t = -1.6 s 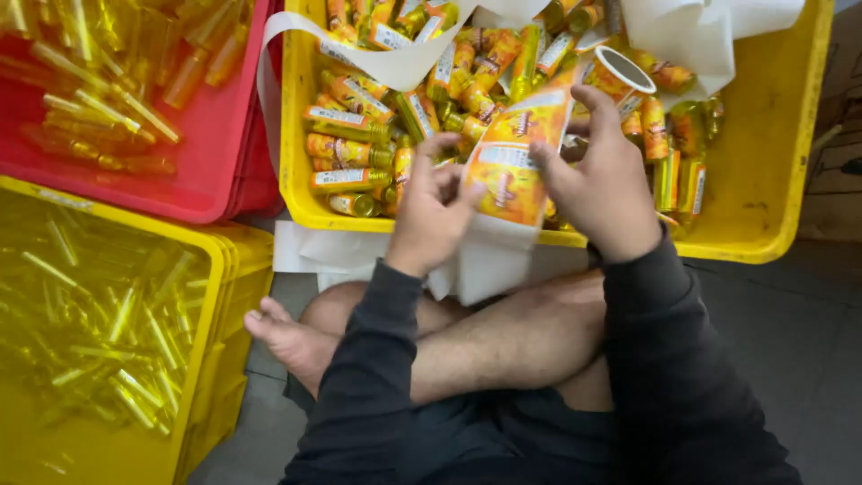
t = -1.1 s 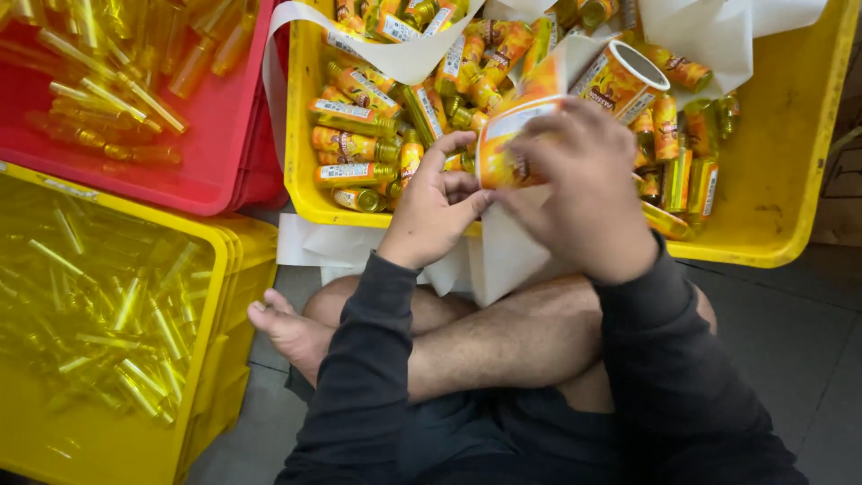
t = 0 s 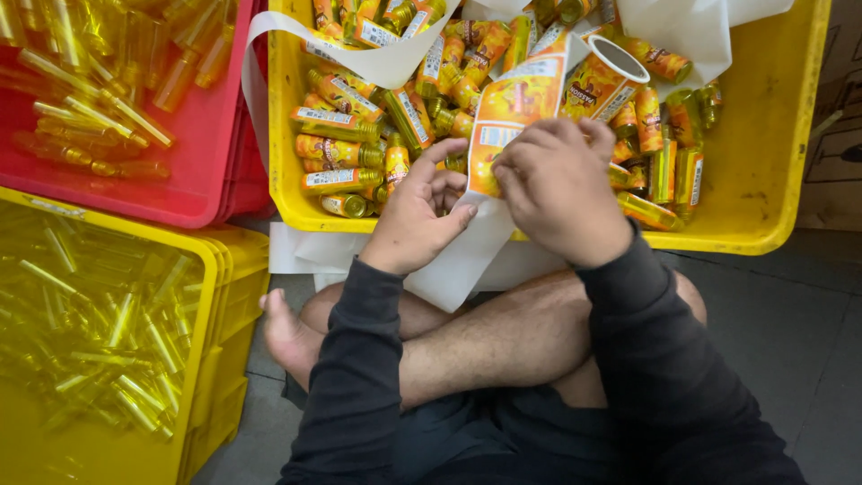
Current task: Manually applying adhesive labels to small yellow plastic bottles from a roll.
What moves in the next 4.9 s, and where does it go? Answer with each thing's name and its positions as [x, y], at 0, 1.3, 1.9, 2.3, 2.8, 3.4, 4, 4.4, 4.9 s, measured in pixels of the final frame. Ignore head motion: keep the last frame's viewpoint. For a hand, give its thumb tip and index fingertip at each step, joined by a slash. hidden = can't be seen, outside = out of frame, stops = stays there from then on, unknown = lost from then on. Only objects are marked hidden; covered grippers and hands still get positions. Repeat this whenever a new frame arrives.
roll of orange labels with white backing strip: [525, 108] [573, 100] stops
orange Passion label: [492, 159] [409, 181] [156, 168] [133, 85] [108, 86] [524, 115] [491, 145] [490, 147] [496, 157]
small yellow plastic bottle: hidden hidden hidden hidden hidden [318, 122] [406, 150] [414, 155] [435, 154]
left hand: [470, 211]/[460, 144] [450, 259]/[384, 176] [150, 219]/[46, 174] [171, 129]/[151, 113] [164, 103]/[168, 103] [336, 158]/[292, 116] [412, 166]/[397, 118] [411, 159]/[391, 117] [426, 168]/[430, 128]
right hand: [499, 170]/[502, 170] [430, 215]/[416, 195] [165, 147]/[177, 161] [155, 85]/[149, 84] [131, 89]/[124, 87] [531, 134]/[564, 91] [499, 137]/[497, 123] [495, 135]/[496, 127] [502, 142]/[499, 134]

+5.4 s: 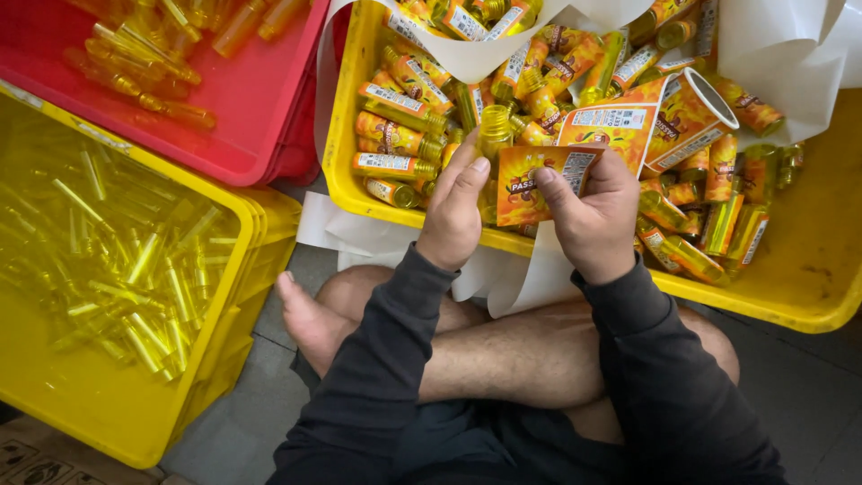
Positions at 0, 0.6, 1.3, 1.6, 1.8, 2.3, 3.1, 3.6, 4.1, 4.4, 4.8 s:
orange Passion label: [543, 183] [533, 187] [525, 189] [528, 184] [531, 187] [530, 193] [533, 189] [535, 193] [531, 177] [526, 170] [505, 168]
small yellow plastic bottle: [493, 162] [495, 164] [502, 173] [506, 173] [514, 177] [511, 182] [527, 179] [532, 182] [528, 170] [519, 163] [496, 162]
left hand: [477, 166]/[483, 126] [480, 171]/[488, 126] [495, 182]/[501, 129] [524, 211]/[506, 131] [537, 238]/[503, 128] [519, 195]/[525, 138] [525, 210]/[524, 152] [524, 211]/[522, 144] [530, 191]/[529, 157] [522, 186]/[521, 142] [480, 164]/[482, 134]
right hand: [542, 172]/[554, 161] [531, 175]/[540, 162] [526, 179]/[538, 163] [537, 172]/[542, 163] [580, 148]/[556, 164] [574, 147]/[557, 173] [575, 141]/[559, 161] [570, 144]/[553, 167] [548, 147]/[539, 163] [524, 162]/[538, 159] [512, 186]/[521, 149]

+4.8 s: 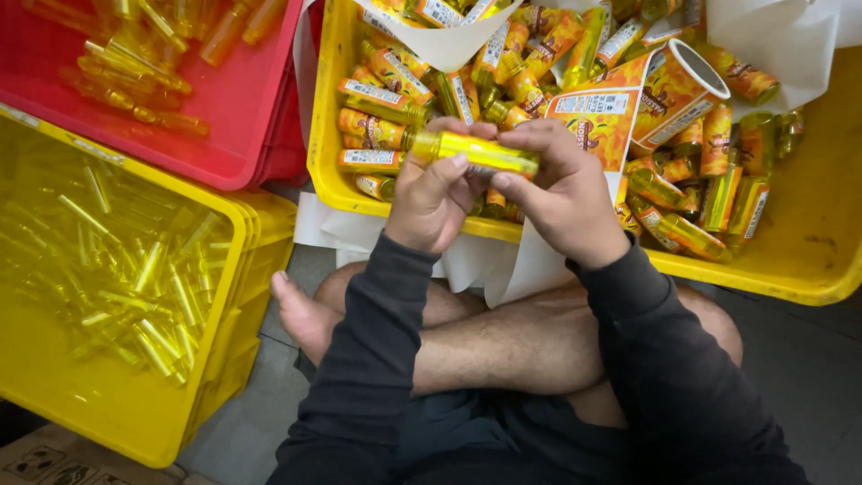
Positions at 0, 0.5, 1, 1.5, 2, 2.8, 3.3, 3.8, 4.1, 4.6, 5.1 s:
roll of orange labels with white backing strip: [626, 110] [626, 110] [619, 141] [605, 127] [593, 133] [591, 130] [584, 129] [582, 117] [572, 138] [598, 112] [598, 112]
small yellow plastic bottle: [478, 154] [694, 96] hidden hidden hidden hidden hidden hidden hidden hidden hidden
orange Passion label: [591, 124] [591, 124] [579, 148] [551, 157] [569, 245] [552, 185] [539, 176] [639, 147] [825, 100] [475, 185] [432, 159]
orange Passion label: hidden hidden hidden [600, 104] [560, 187] [587, 126] [582, 127] [573, 111] [545, 173] [530, 211] [530, 211]
left hand: [462, 156]/[462, 127] [527, 201]/[517, 146] [522, 187]/[507, 139] [493, 198]/[497, 128] [523, 280]/[553, 249] [524, 217]/[516, 143] [519, 218]/[536, 143] [497, 225]/[520, 135] [481, 212]/[494, 138] [460, 206]/[417, 126] [412, 184]/[368, 107]
right hand: [496, 177]/[503, 139] [713, 117]/[721, 87] [576, 155]/[601, 108] [689, 92]/[726, 42] [604, 115]/[616, 91] [531, 214]/[545, 178] [539, 204]/[541, 194] [669, 120]/[657, 121] outside [469, 227]/[496, 163] [514, 127]/[518, 145]

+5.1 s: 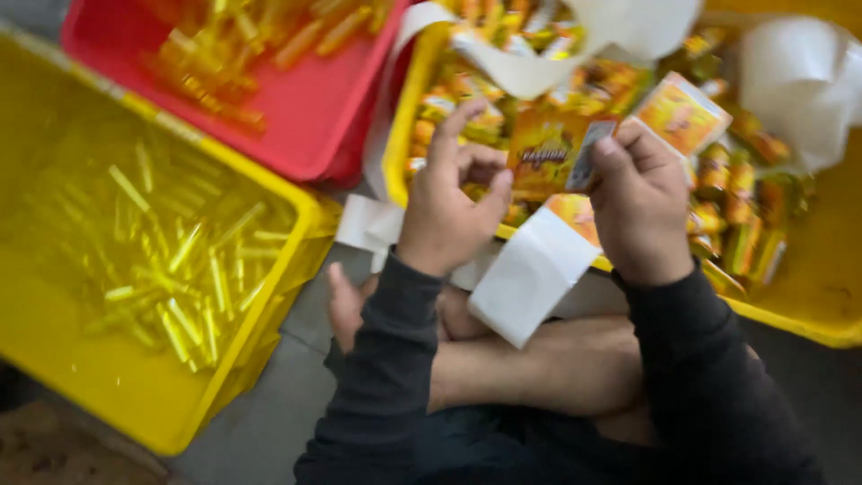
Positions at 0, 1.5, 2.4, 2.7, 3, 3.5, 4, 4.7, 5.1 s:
orange Passion label: [559, 154] [511, 134] [601, 170] [598, 176] [589, 178] [585, 178] [584, 180] [588, 187] [592, 192]
small yellow plastic bottle: hidden [330, 42] [551, 155] [556, 149] [558, 149] [556, 152] [557, 160] [568, 173] [572, 178]
left hand: [503, 181]/[478, 104] [376, 71]/[335, 18] [550, 167]/[540, 119] [554, 166]/[555, 119] [544, 154]/[556, 117] [538, 154]/[553, 121] [543, 158]/[557, 124] [593, 207]/[584, 136] [594, 241]/[583, 146]
right hand: [605, 139]/[606, 157] [540, 151]/[554, 116] [610, 171]/[624, 149] [607, 173]/[621, 154] [594, 178]/[613, 159] [590, 180]/[610, 158] [588, 183]/[606, 157] [625, 162]/[612, 176] [631, 161]/[621, 182]

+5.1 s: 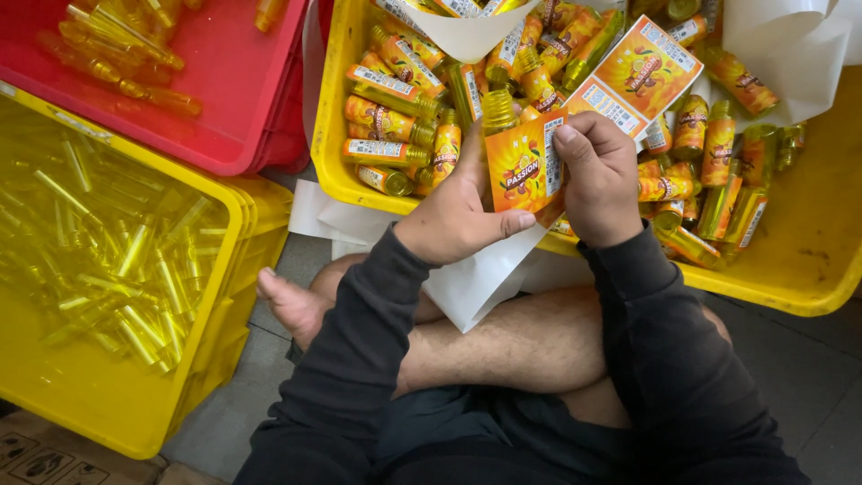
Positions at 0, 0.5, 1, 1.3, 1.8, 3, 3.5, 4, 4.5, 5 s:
orange Passion label: [525, 166] [521, 176] [517, 181] [515, 188] [530, 187] [529, 173] [526, 162] [522, 167] [502, 160] [534, 141]
small yellow plastic bottle: [504, 151] [500, 167] [499, 171] [499, 180] [515, 177] [522, 161] [516, 155] [512, 158] [494, 154] [522, 140]
left hand: [526, 221]/[510, 115] [521, 204]/[516, 128] [462, 153]/[524, 140] [456, 160]/[516, 148] [507, 200]/[522, 135] [498, 168]/[518, 138] [517, 175]/[514, 132] [509, 167]/[509, 137] [485, 153]/[481, 129] [505, 164]/[493, 90]
right hand: [568, 128]/[560, 151] [560, 138]/[555, 156] [550, 146]/[545, 167] [548, 149]/[541, 170] [562, 140]/[557, 163] [543, 132]/[540, 156] [532, 137]/[540, 152] [512, 170]/[535, 147] [522, 174]/[529, 137] [554, 164]/[566, 123]

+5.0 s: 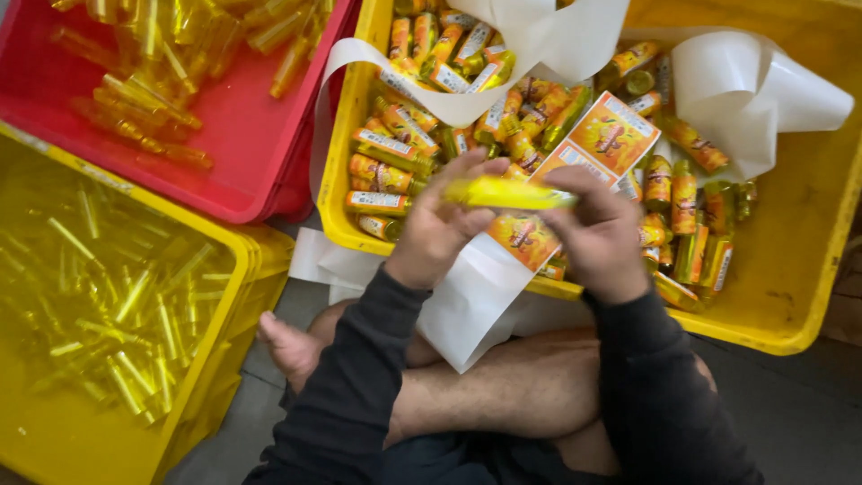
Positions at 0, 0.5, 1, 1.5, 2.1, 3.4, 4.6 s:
roll of orange labels with white backing strip: [582, 162] [567, 181] [564, 175] [575, 174] [574, 176] [569, 176] [439, 210]
small yellow plastic bottle: [509, 194] [587, 180] [668, 166] [668, 166] [668, 166] [668, 166] hidden
orange Passion label: [528, 234] [529, 227] [543, 212] [541, 219] [539, 209] [535, 213] [185, 191]
left hand: [493, 217]/[481, 154] [518, 233]/[504, 187] [496, 228]/[497, 169] [515, 250]/[524, 185] [510, 250]/[530, 182] [506, 253]/[532, 181] [208, 213]/[106, 143]
right hand: [538, 215]/[547, 180] [609, 189]/[658, 149] [591, 204]/[613, 157] [531, 238]/[532, 215] [554, 215]/[541, 219] [543, 216]/[535, 223] [246, 167]/[250, 169]

